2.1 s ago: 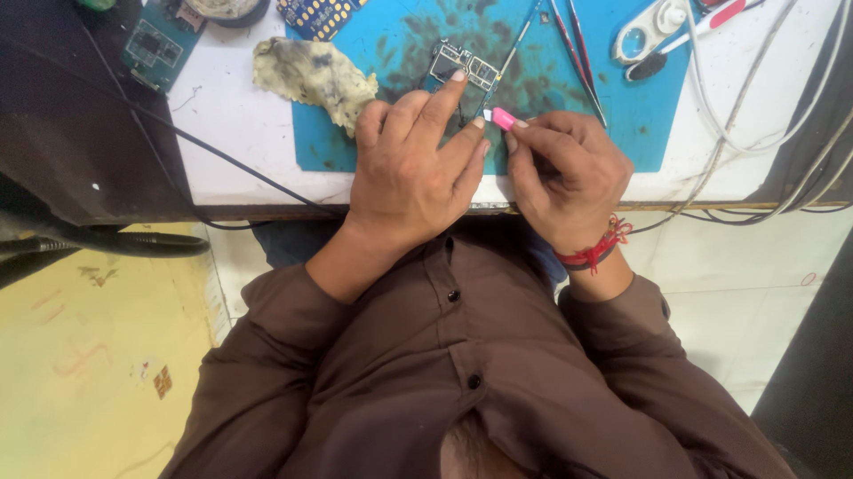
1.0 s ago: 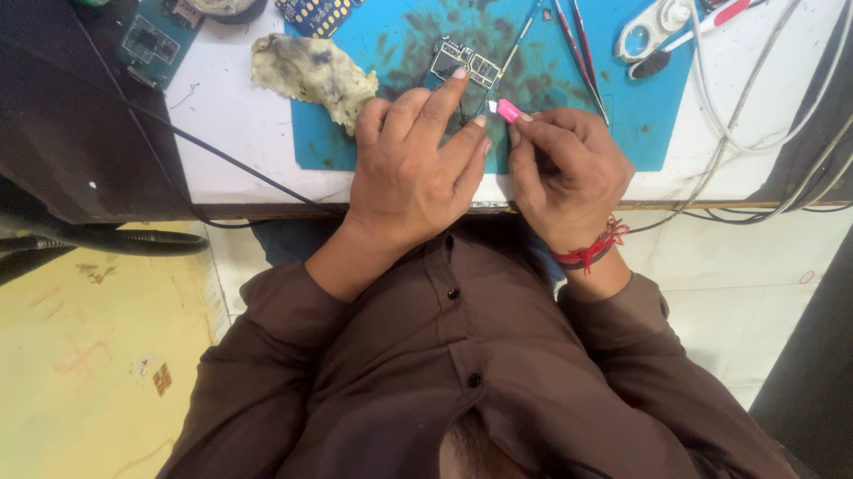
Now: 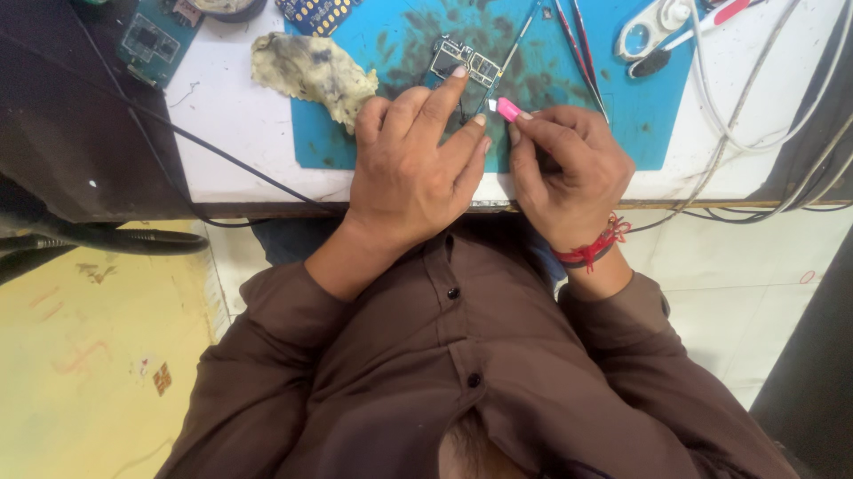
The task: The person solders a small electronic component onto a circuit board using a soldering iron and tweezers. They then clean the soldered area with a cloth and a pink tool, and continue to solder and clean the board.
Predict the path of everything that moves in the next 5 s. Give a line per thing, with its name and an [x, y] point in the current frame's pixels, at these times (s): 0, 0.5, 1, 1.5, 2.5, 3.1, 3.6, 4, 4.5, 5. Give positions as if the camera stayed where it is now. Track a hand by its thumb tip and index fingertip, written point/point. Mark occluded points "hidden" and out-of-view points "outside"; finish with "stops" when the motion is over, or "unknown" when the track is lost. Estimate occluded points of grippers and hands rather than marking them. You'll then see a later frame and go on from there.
pink utility knife: [514, 113] [512, 116] [542, 130] [516, 175] [559, 115] [588, 108] [540, 106] [529, 105] [503, 110] [504, 109]
left hand: [479, 143]/[478, 114] [485, 141]/[480, 115] [484, 145]/[477, 118] [492, 178]/[477, 164] [475, 144]/[472, 107] [475, 142]/[475, 118] stops
right hand: [517, 130]/[524, 121] [516, 132]/[522, 123] [529, 126]/[537, 114] [515, 183]/[522, 160] [561, 144]/[569, 125] [624, 157]/[606, 81] [562, 120]/[557, 102] [537, 118]/[535, 102] [509, 127]/[512, 112] [508, 123]/[511, 113]

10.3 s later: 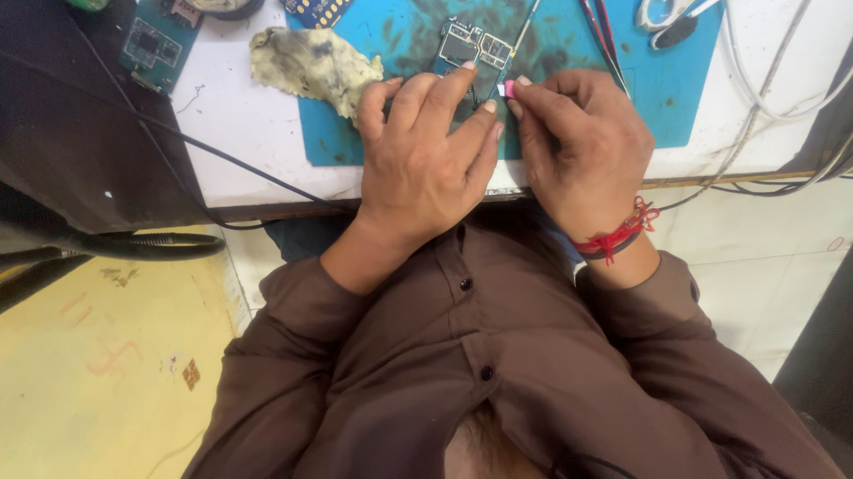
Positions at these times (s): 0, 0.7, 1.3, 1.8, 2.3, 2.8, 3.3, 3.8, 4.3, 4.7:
pink utility knife: [510, 89] [510, 90] [510, 88] [531, 92] [525, 140] [531, 165] [598, 88] [671, 35] stops
red-handled metal tweezers: [602, 36] [602, 36] [602, 36] [602, 36] [602, 36] [602, 36] [602, 36] [602, 36] [744, 119] [586, 128]
phone circuit board with long thin arm: [477, 49] [477, 49] [477, 49] [477, 49] [477, 49] [477, 49] [477, 49] [477, 49] [464, 48] [463, 35]
left hand: [489, 131]/[488, 101] [490, 132]/[488, 102] [489, 133]/[487, 103] [491, 132]/[487, 104] [496, 140]/[502, 117] [507, 165]/[485, 157] [490, 160]/[470, 157] [491, 145]/[488, 127] [474, 112]/[433, 39] [461, 117]/[445, 67]
right hand: [521, 106]/[523, 93] [522, 108]/[522, 93] [523, 105]/[521, 92] [526, 97]/[530, 85] [522, 145]/[533, 132] [526, 171]/[537, 152] [599, 96]/[608, 83] [594, 65]/[620, 59] [708, 62]/[709, 66] [540, 87]/[560, 62]

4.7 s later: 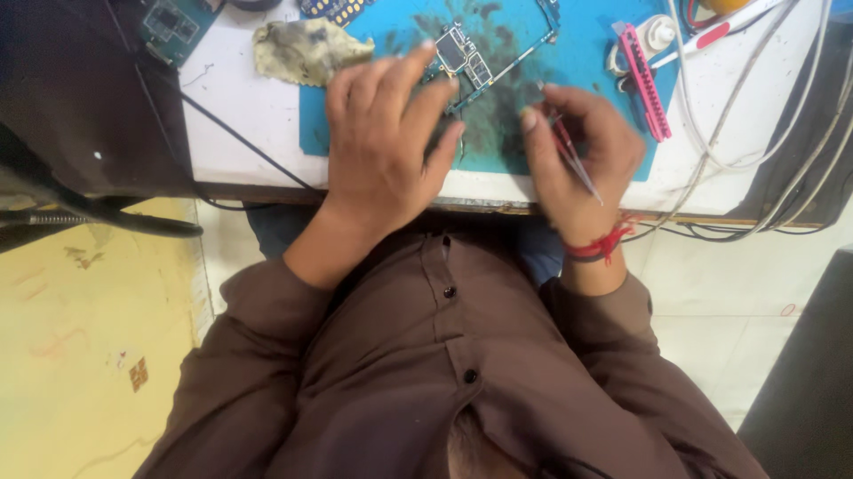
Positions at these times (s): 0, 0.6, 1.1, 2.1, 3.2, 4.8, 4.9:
red-handled metal tweezers: [566, 145] [516, 143] [513, 143] [514, 146] [571, 140] [548, 139] [550, 139]
left hand: [456, 131]/[447, 83] [456, 137]/[453, 113] [454, 134]/[452, 111] [452, 137]/[456, 108] [479, 185]/[442, 171] unknown
right hand: [528, 112]/[546, 93] [490, 133]/[501, 119] [490, 134]/[498, 120] [491, 129]/[501, 118] [553, 131]/[568, 124] [528, 134]/[552, 112] [530, 132]/[551, 110]

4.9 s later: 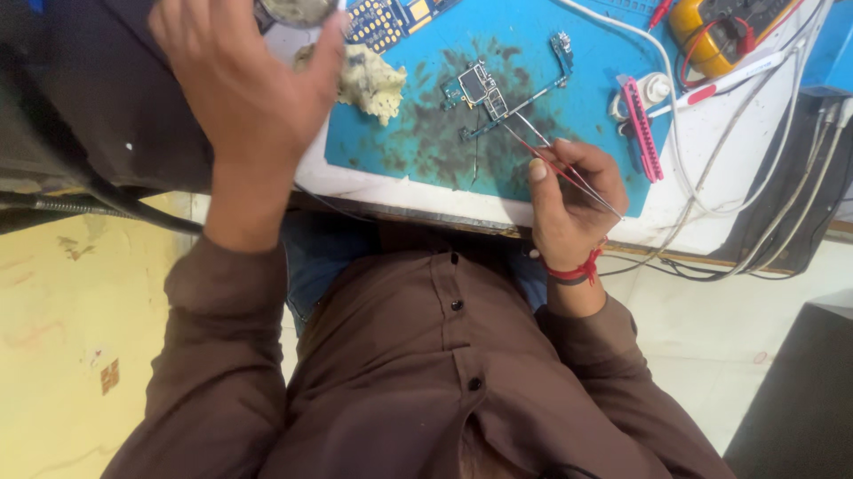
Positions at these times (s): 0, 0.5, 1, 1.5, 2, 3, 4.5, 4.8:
red-handled metal tweezers: [562, 169] [532, 197] [519, 198] [516, 198] [519, 200] [566, 171] [536, 175] [538, 174]
round metal flux tin: hidden [460, 155] [461, 160] [461, 162] [461, 161] [461, 21] [443, 35] [443, 35]
right hand: [539, 163]/[559, 146] [506, 182]/[518, 176] [492, 182]/[505, 183] [493, 184]/[503, 183] [498, 185]/[511, 185] [545, 163]/[561, 158] [515, 163]/[529, 165] [513, 163]/[527, 165]

